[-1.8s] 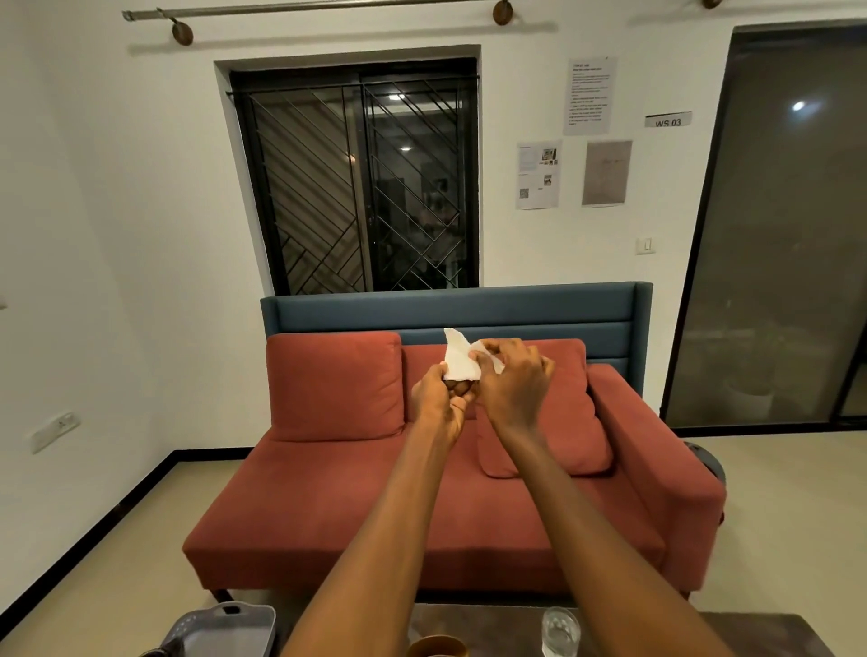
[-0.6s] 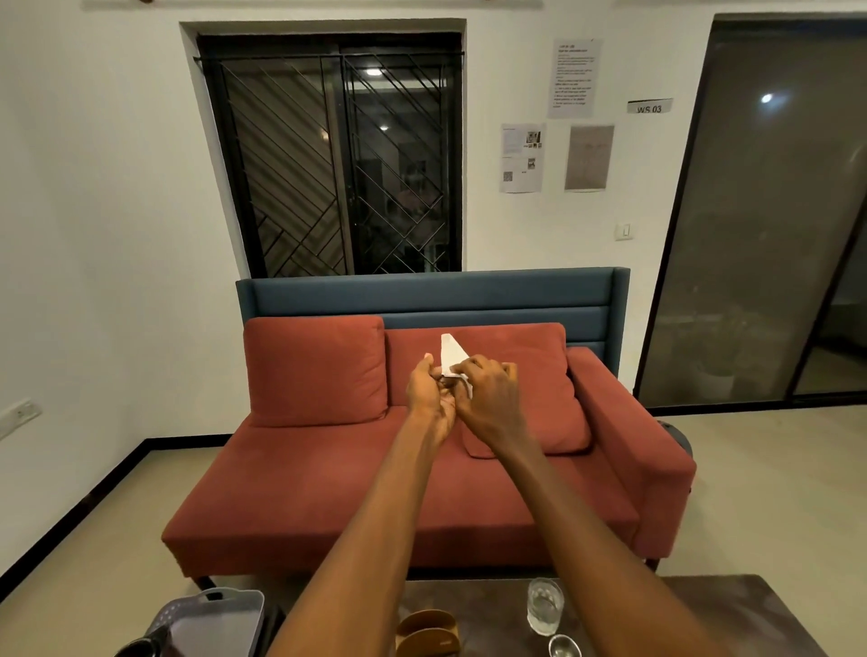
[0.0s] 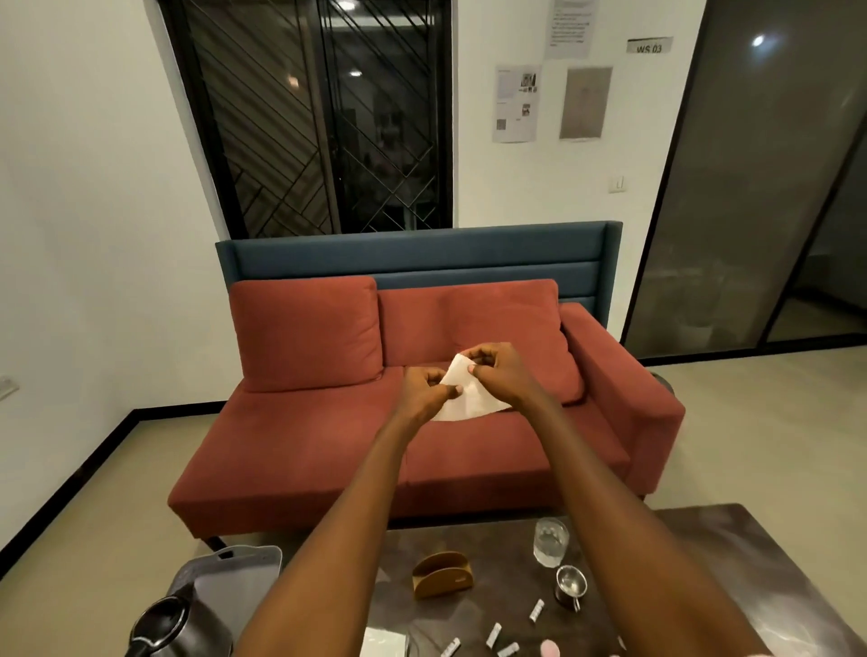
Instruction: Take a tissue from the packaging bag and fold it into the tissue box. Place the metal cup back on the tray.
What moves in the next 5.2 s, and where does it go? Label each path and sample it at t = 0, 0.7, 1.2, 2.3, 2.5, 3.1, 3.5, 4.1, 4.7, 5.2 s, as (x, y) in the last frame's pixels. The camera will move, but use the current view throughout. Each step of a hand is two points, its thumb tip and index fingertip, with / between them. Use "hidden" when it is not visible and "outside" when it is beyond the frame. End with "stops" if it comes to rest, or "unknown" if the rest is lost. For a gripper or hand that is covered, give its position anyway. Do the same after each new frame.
white paper tissue: (466, 392) (444, 462) (440, 541) (441, 594) (441, 589) (440, 567) stops
left hand: (459, 391)/(458, 390) (433, 462)/(428, 459) (421, 523)/(425, 517) (422, 571)/(421, 562) (426, 574)/(423, 563) (428, 594)/(424, 579) (435, 596)/(438, 579) (499, 591)/(494, 569) (592, 594)/(579, 592) (597, 601)/(579, 589)
right hand: (474, 368)/(461, 362) (467, 460)/(471, 462) (464, 516)/(461, 513) (471, 564)/(466, 551) (477, 561)/(469, 547) (470, 565)/(463, 538) (475, 563)/(466, 542) (525, 574)/(522, 547) (648, 605)/(650, 587) (664, 618)/(661, 604)

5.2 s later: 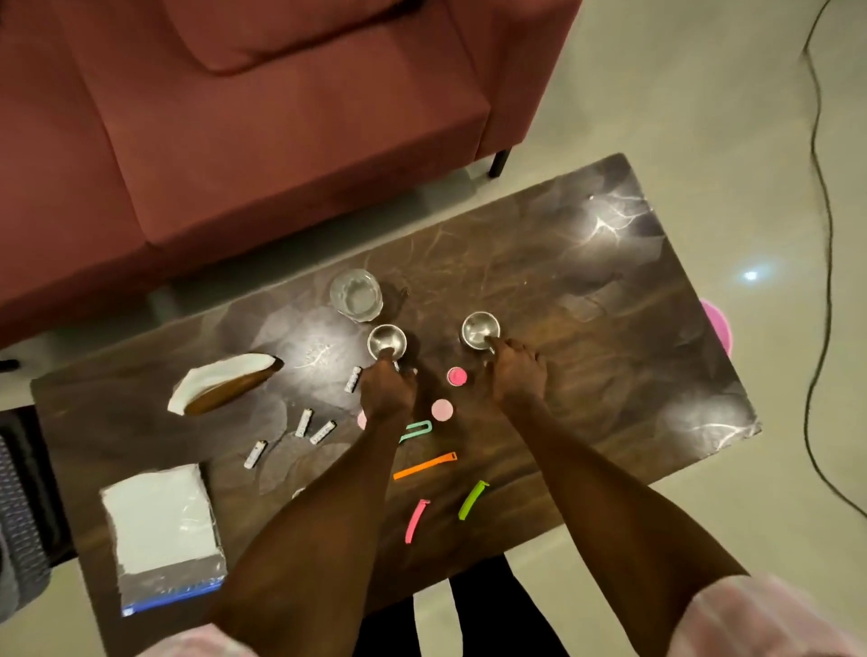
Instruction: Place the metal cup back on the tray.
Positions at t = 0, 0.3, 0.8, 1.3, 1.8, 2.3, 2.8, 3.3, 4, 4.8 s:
small metal cup: (386, 343) (387, 344) (391, 353) (214, 449) outside outside outside outside stops
small metal cup: (480, 331) (479, 331) (476, 328) (303, 403) outside outside outside outside outside outside
left hand: (412, 370)/(393, 356) (411, 363)/(401, 355) (400, 375)/(389, 376) (206, 494)/(204, 491) outside outside outside outside outside outside
right hand: (492, 362)/(492, 341) (487, 352)/(487, 347) (474, 351)/(479, 352) (303, 458)/(301, 439) outside outside outside outside outside outside

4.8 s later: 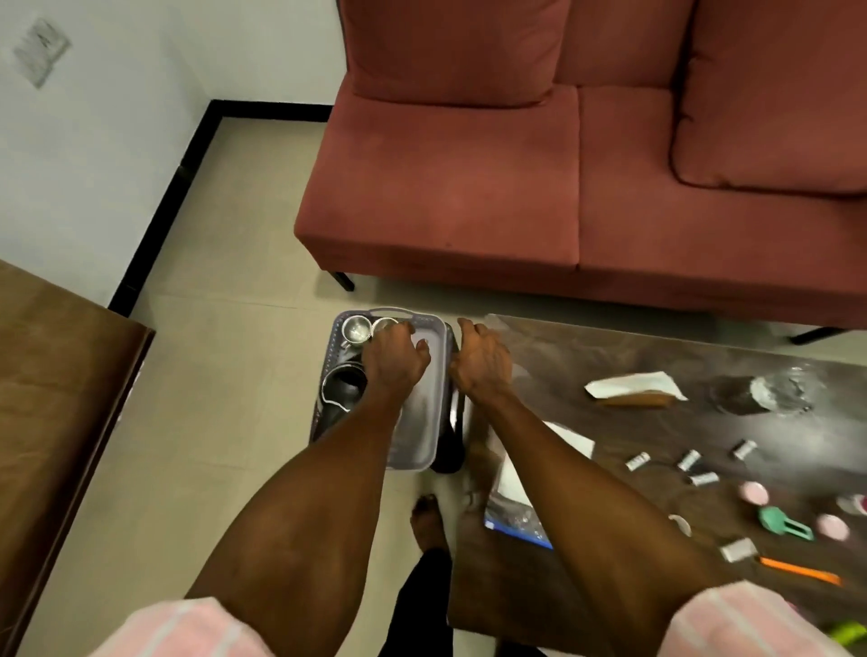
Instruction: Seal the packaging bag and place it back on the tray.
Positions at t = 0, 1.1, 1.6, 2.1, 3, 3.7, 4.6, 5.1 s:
clear zip bag of tissues with blue seal: (522, 488) (522, 488) (549, 479) (558, 480) outside outside outside outside
left hand: (425, 340)/(411, 332) (528, 524)/(497, 499) (532, 513)/(492, 488) (526, 500)/(509, 499) outside unknown
right hand: (452, 356)/(462, 321) (578, 539)/(599, 524) (576, 530)/(591, 523) (584, 507)/(598, 510) outside unknown

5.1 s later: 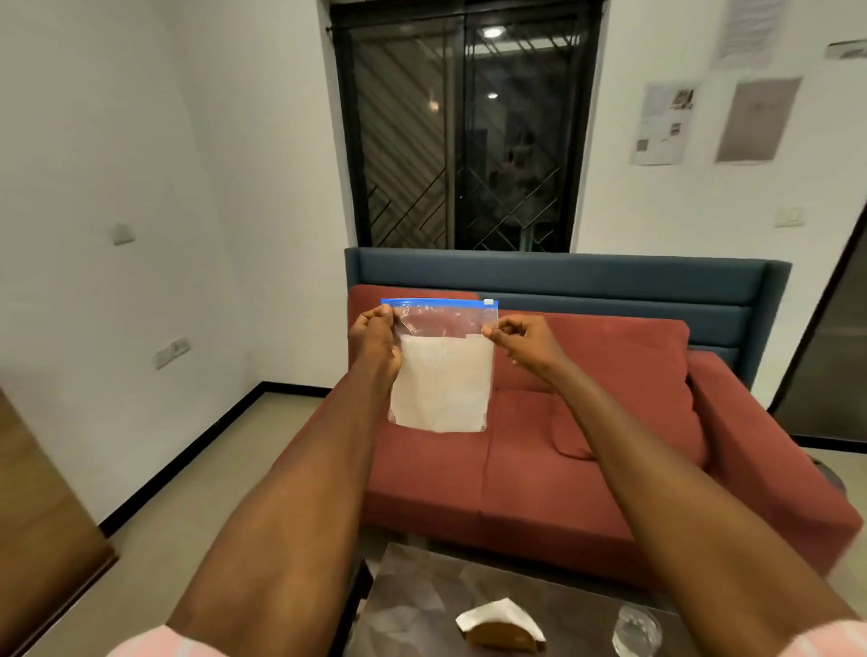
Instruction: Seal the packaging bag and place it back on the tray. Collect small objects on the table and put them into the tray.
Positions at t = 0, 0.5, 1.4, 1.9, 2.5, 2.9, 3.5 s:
clear zip bag of tissues with blue seal: (442, 370) (331, 431) (280, 543) (272, 569) (286, 564) stops
left hand: (394, 316)/(392, 312) (289, 390)/(284, 390) (239, 520)/(236, 514) (214, 558)/(228, 548) (237, 539)/(242, 513) (312, 573)/(313, 547) outside/(432, 642)
right hand: (487, 332)/(493, 340) (363, 397)/(368, 393) (289, 527)/(292, 531) (282, 563)/(299, 535) (299, 565)/(315, 531) (338, 583)/(366, 541) outside/(505, 628)

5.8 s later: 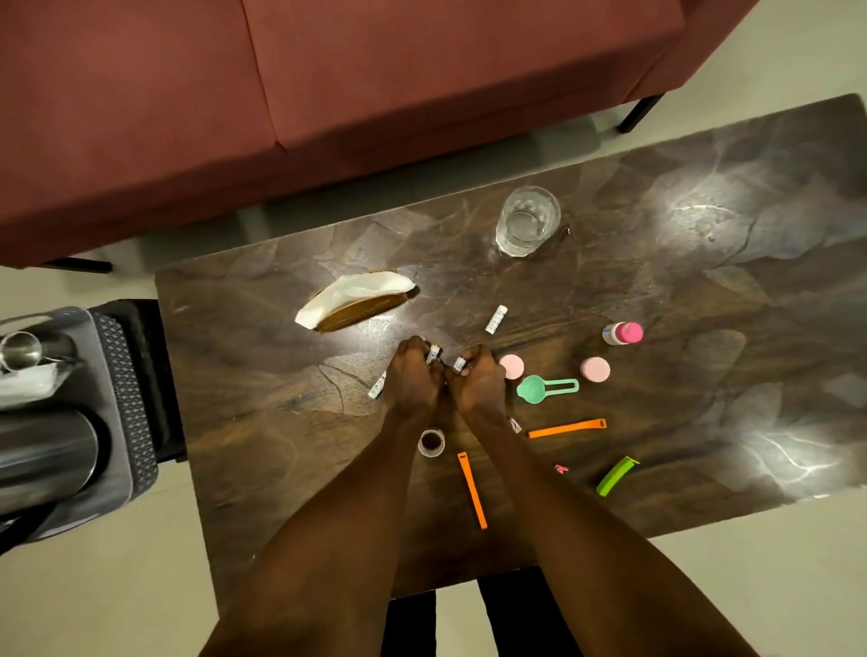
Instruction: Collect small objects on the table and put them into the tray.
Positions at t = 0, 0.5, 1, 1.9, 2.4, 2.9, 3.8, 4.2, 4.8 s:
small white battery: (433, 354) (339, 400) (77, 465) outside (24, 332) (48, 335) (60, 330) stops
small white battery: hidden hidden (149, 422) (35, 337) (73, 331) (83, 332) stops
left hand: (435, 362)/(430, 352) (348, 406)/(343, 380) (77, 483)/(71, 454) outside (6, 340)/(11, 339) (28, 332)/(30, 330) (31, 332)/(32, 333) (29, 331)/(28, 332) (32, 328)/(34, 325)

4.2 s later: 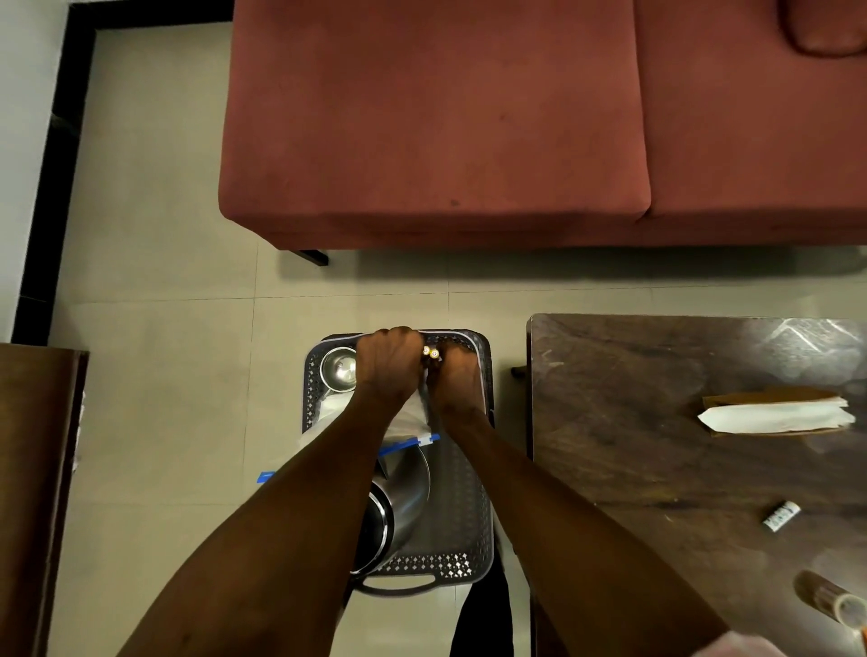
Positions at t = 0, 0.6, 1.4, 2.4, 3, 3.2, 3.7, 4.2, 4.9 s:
small white battery: (782, 515) (782, 515) (782, 515) (782, 515) (796, 510) (791, 509) (766, 479) (424, 347) (416, 365)
small white battery: outside outside outside outside outside outside outside (540, 395) (445, 370)
left hand: (412, 350)/(408, 350) (416, 348)/(412, 343) (420, 354)/(412, 352) (710, 462)/(695, 442) (817, 530)/(830, 517) (807, 527)/(829, 520) (801, 493)/(792, 476) (439, 372)/(426, 363) (417, 378)/(414, 371)
right hand: (436, 363)/(426, 365) (432, 360)/(427, 356) (436, 365)/(435, 359) (804, 489)/(810, 458) outside outside outside (555, 422)/(551, 411) (452, 374)/(452, 378)

